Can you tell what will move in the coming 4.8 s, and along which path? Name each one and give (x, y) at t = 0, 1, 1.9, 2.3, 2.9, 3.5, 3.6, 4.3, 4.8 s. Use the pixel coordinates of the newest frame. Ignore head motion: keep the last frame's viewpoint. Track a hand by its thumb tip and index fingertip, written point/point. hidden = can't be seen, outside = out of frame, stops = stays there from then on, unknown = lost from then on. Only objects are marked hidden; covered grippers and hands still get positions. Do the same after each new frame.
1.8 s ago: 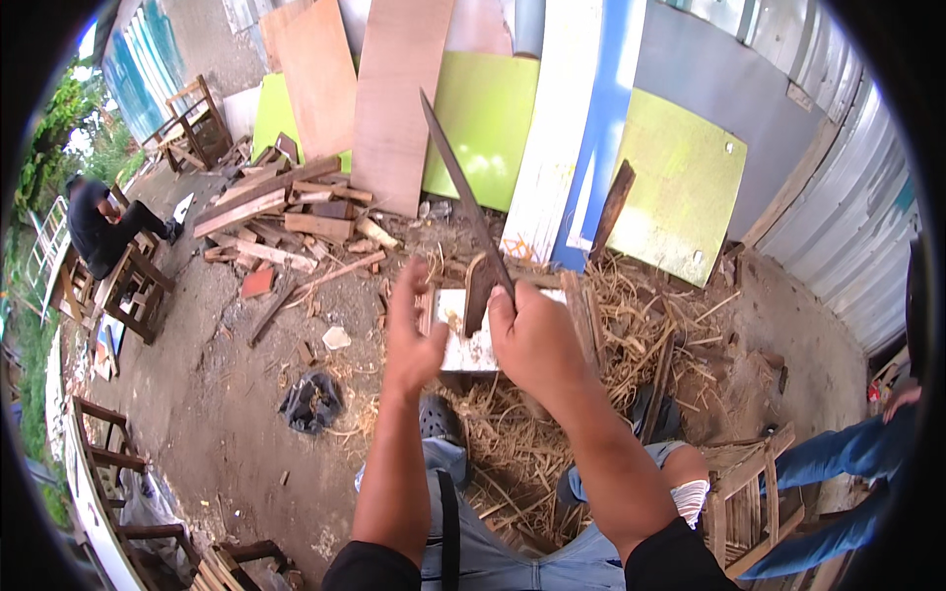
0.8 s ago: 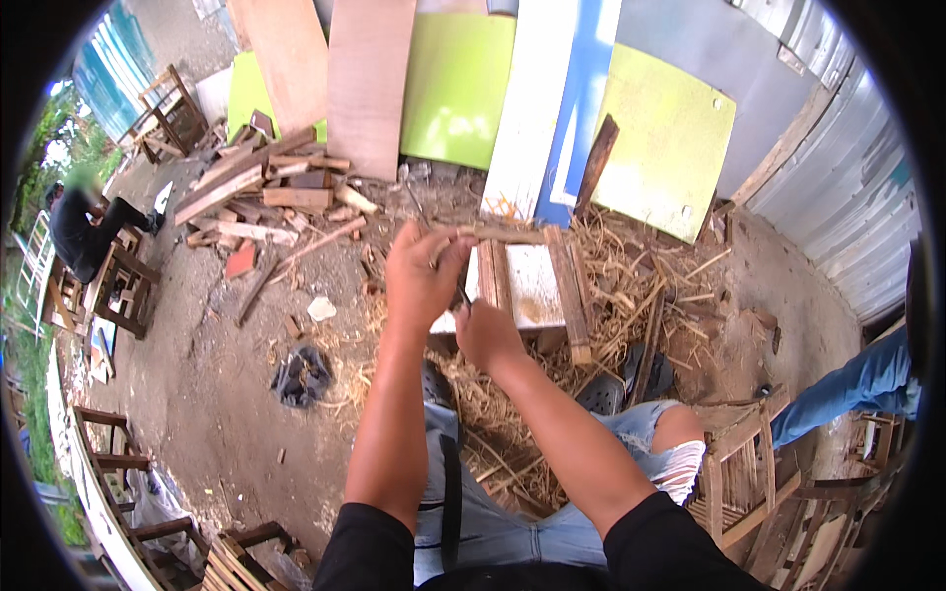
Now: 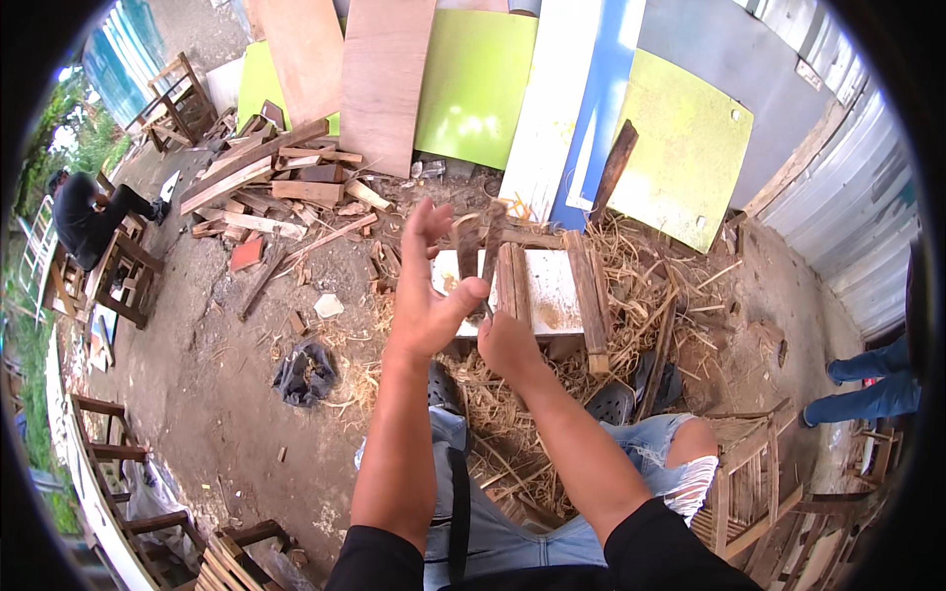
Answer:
long machete: (480, 295) (492, 305) (486, 310) (491, 257) (483, 314) (487, 314) (487, 312) (516, 228) (489, 305)
short wooden stick: (467, 251) (484, 263) (473, 289) (465, 276) (472, 277) (472, 280) (471, 278) (455, 283) (453, 285)
thin dark wood strip: (492, 248) (526, 242) (540, 241) (506, 220) (524, 227) (528, 227) (526, 224) (482, 237) (536, 286)
left hand: (488, 271)/(423, 193) (434, 274)/(407, 199) (476, 265)/(478, 258) (467, 252)/(455, 257) (477, 251)/(470, 248) (474, 258)/(469, 247) (471, 257)/(466, 247) (449, 244)/(435, 258) (446, 251)/(441, 261)
right hand: (482, 320)/(490, 332) (488, 325)/(496, 330) (492, 332)/(489, 351) (493, 315)/(494, 323) (488, 339)/(492, 352) (493, 339)/(496, 352) (493, 339)/(497, 351) (501, 306)/(495, 313) (490, 344)/(490, 367)

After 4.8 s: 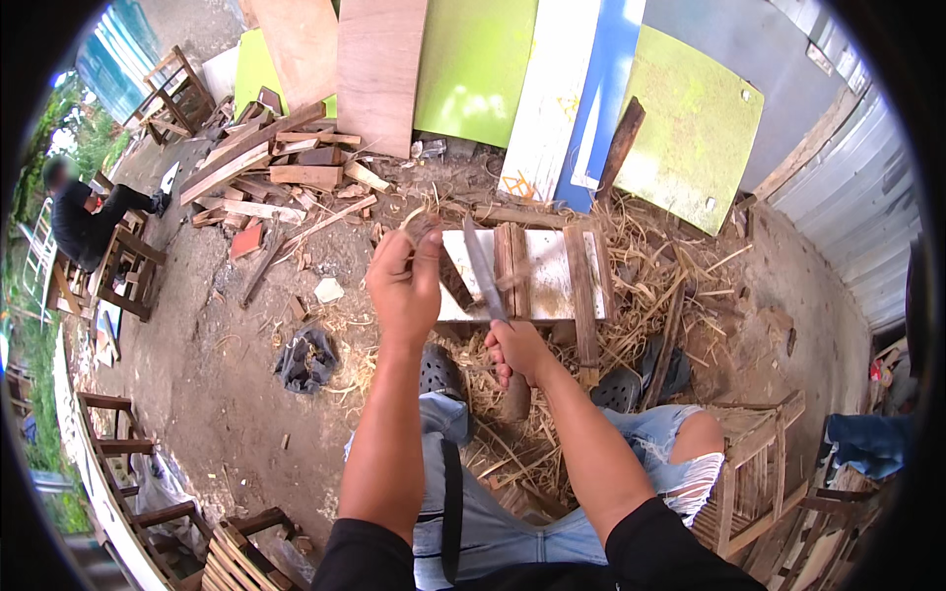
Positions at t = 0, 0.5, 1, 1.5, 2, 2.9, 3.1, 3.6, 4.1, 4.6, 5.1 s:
long machete: (489, 288) (486, 288) (497, 262) (459, 201) (453, 203) (441, 194) (439, 197) (455, 170) (468, 264) (471, 271) (470, 282)
short wooden stick: (446, 269) (440, 266) (452, 262) (475, 259) (476, 256) (461, 250) (463, 252) (456, 233) (463, 252) (456, 225) (455, 295)
pale split wood slat: hidden hidden hidden hidden hidden hidden hidden hidden (479, 231) (474, 207) (538, 318)
left hand: (438, 233)/(434, 243) (425, 226)/(417, 245) (448, 234)/(453, 221) (479, 255)/(484, 241) (477, 257)/(482, 241) (463, 254)/(468, 243) (465, 257)/(471, 247) (441, 247)/(428, 205) (344, 241)/(315, 207) (366, 222)/(343, 180) (361, 213)/(389, 181)
right hand: (491, 329)/(491, 352) (494, 329)/(500, 345) (503, 317)/(508, 333) (486, 283)/(500, 304) (485, 282)/(505, 303) (471, 267)/(491, 291) (472, 278)/(491, 301) (474, 257)/(486, 249) (479, 311)/(495, 314) (470, 298)/(485, 304) (482, 328)/(495, 332)

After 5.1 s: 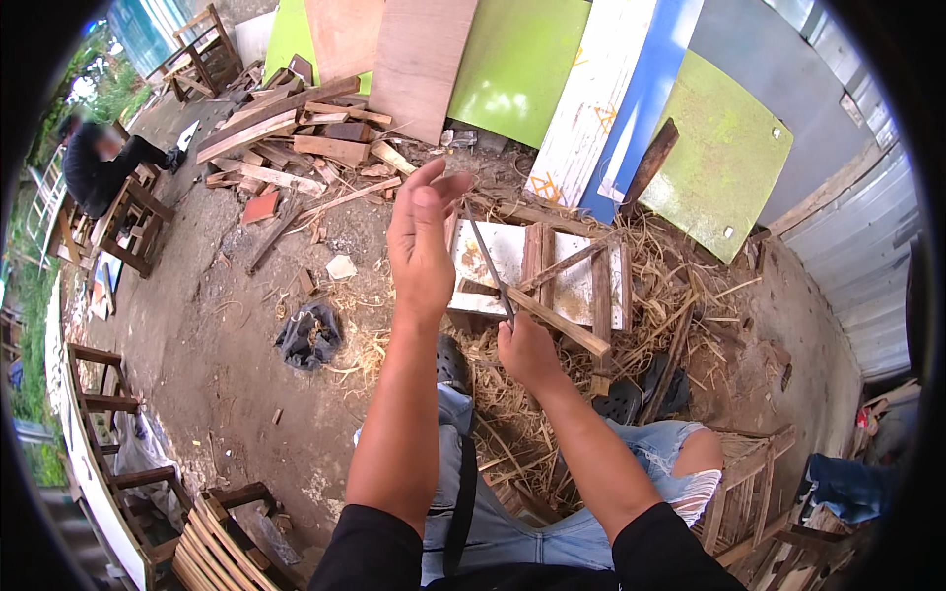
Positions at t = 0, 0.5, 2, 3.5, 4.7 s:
long machete: (495, 276) (491, 274) (523, 326) (546, 261) (498, 282)
short wooden stick: (479, 288) (461, 263) (534, 260) (475, 226) (478, 232)
pale split wood slat: (559, 321) (550, 277) (588, 371) hidden hidden
left hand: (419, 189)/(444, 162) (424, 188)/(435, 162) (535, 254)/(535, 243) (467, 209)/(463, 204) (469, 215)/(465, 209)
right hand: (502, 324)/(514, 330) (510, 317)/(524, 320) (584, 338)/(580, 334) (544, 334)/(552, 332) (496, 322)/(504, 334)

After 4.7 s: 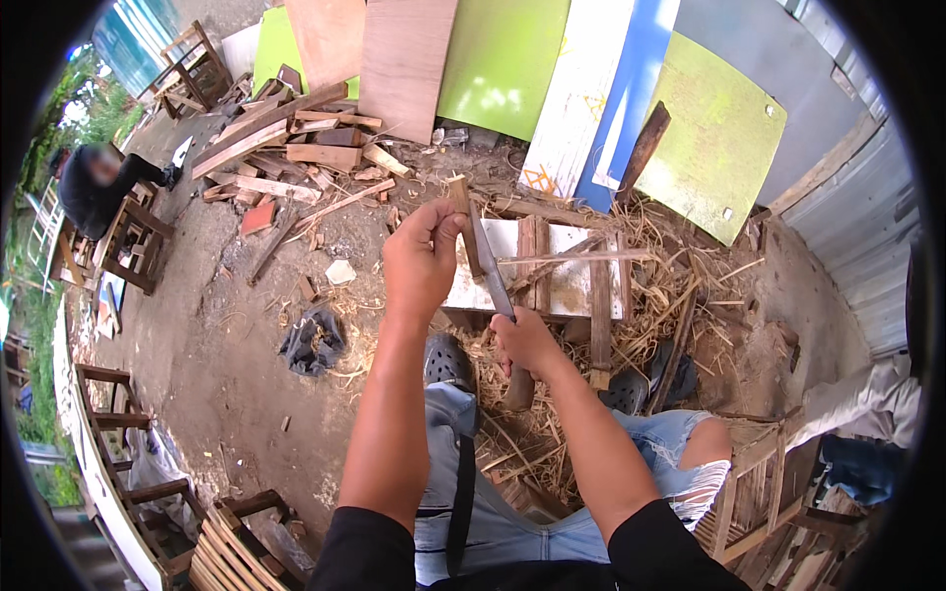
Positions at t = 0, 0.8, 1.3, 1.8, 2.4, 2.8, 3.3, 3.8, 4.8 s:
long machete: (494, 278) (487, 297) (505, 285) (484, 295) (478, 288) (514, 229) (484, 269) (483, 279) (485, 293)
short wooden stick: (466, 229) (449, 233) (449, 241) (459, 245) (445, 242) (447, 247) (434, 255) (416, 260) (441, 268)
long thin wood sliver: (576, 257) (584, 306) stops
left hand: (455, 213)/(451, 207) (445, 219)/(433, 216) (438, 222)/(442, 215) (453, 227)/(455, 219) (440, 227)/(441, 225) (442, 230)/(442, 227) (412, 233)/(422, 228) (380, 243)/(395, 234) (412, 243)/(425, 241)
right hand: (494, 318)/(503, 330) (494, 340)/(504, 341) (504, 336)/(513, 339) (488, 332)/(500, 336) (485, 334)/(499, 340) (492, 322)/(502, 327) (485, 335)/(495, 335) (481, 345)/(490, 345) (489, 349)/(498, 351)

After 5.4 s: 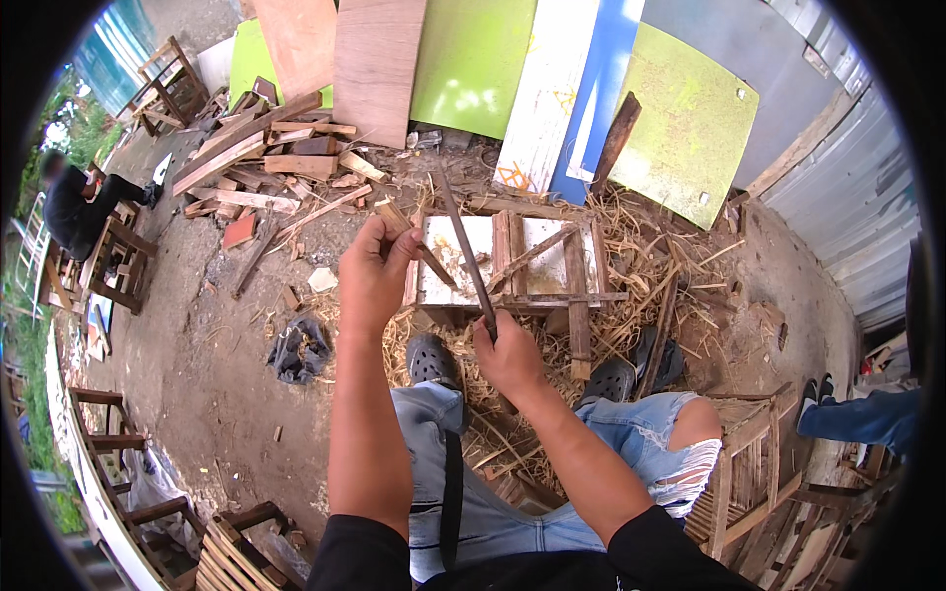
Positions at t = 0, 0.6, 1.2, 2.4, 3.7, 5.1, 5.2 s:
long machete: (471, 266) (463, 291) (472, 304) (552, 133) (456, 244) (466, 300) (463, 294)
short wooden stick: (417, 247) (412, 245) (402, 245) (493, 251) (440, 234) (409, 248) (408, 248)
left hand: (415, 231)/(407, 238) (411, 230)/(401, 237) (387, 221)/(380, 233) (480, 249)/(482, 235) (426, 223)/(421, 219) (360, 211)/(370, 196) (364, 215)/(373, 195)
right hand: (477, 326)/(486, 327) (483, 342)/(494, 342) (488, 358)/(500, 357) (539, 218)/(538, 223) (465, 302)/(475, 310) (479, 348)/(491, 351) (473, 347)/(484, 347)

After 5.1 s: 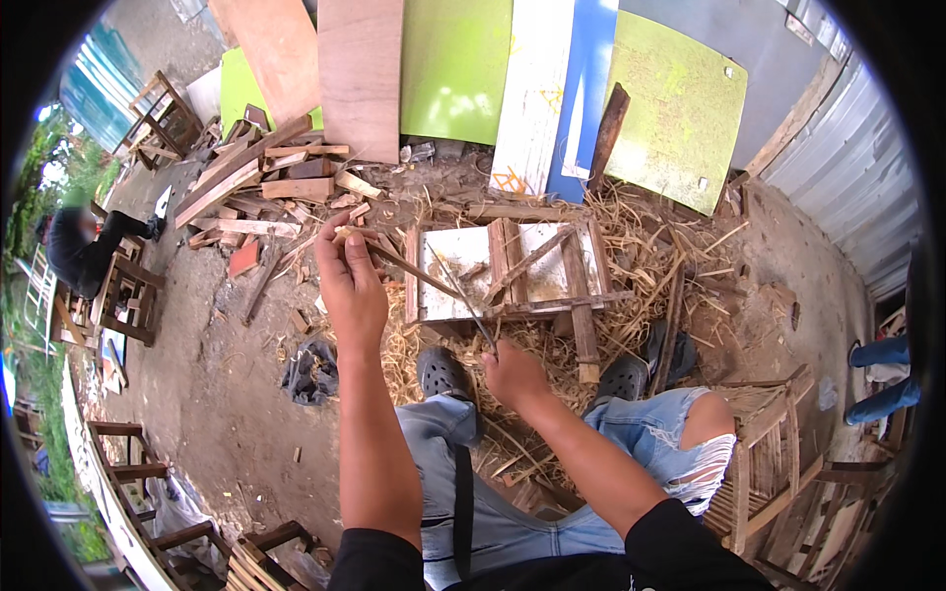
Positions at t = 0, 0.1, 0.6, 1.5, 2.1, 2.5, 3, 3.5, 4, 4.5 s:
long machete: (469, 307) (464, 302) (429, 227) (437, 266) (416, 228) (407, 228) (419, 242) (439, 253) (462, 288) (467, 296)
short wooden stick: (402, 263) (400, 263) (419, 251) stops
left hand: (349, 231)/(359, 215) (353, 236)/(361, 215) (392, 237)/(390, 219) (381, 239)/(378, 229) (386, 241)/(381, 238) (387, 243)/(384, 240) (390, 234)/(386, 240) (389, 234)/(387, 239) (387, 232)/(382, 236) (380, 227)/(373, 236)
right hand: (484, 354)/(498, 355) (477, 353)/(490, 353) (441, 303)/(443, 299) (443, 320)/(452, 326) (426, 303)/(434, 297) (426, 304)/(445, 309) (439, 307)/(453, 312) (452, 310)/(462, 315) (476, 332)/(488, 342) (479, 343)/(488, 351)

